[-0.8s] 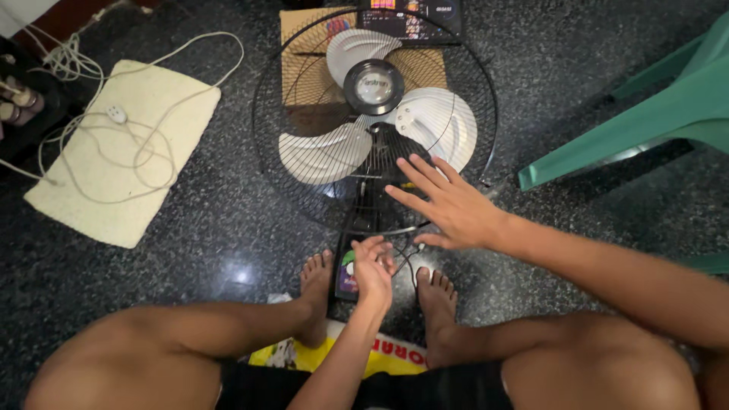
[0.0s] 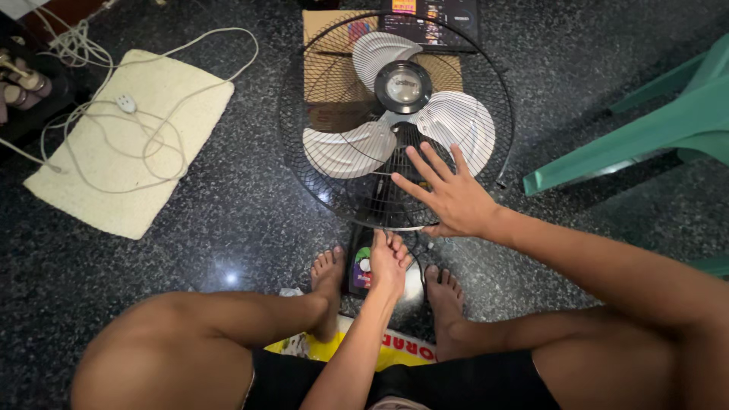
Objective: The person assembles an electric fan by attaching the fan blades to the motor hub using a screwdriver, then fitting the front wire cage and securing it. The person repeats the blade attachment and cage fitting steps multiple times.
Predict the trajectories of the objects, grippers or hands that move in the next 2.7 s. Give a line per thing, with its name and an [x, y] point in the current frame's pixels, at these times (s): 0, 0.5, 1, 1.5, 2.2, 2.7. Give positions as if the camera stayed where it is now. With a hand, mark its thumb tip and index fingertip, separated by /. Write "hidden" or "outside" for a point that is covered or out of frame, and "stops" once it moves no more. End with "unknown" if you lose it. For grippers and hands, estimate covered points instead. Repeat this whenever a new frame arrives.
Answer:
black wire front fan cage: [399, 114] [395, 96] [359, 67] [352, 75] [345, 65] [361, 75]
left hand: [376, 226]/[389, 239] [304, 184]/[312, 190] [274, 134]/[281, 152] [274, 134]/[275, 156] [257, 103]/[263, 120] [278, 15]/[288, 39]
right hand: [428, 237]/[393, 175] [391, 199]/[386, 163] [309, 159]/[294, 114] [302, 176]/[270, 114] [298, 126]/[280, 93] [313, 49]/outside

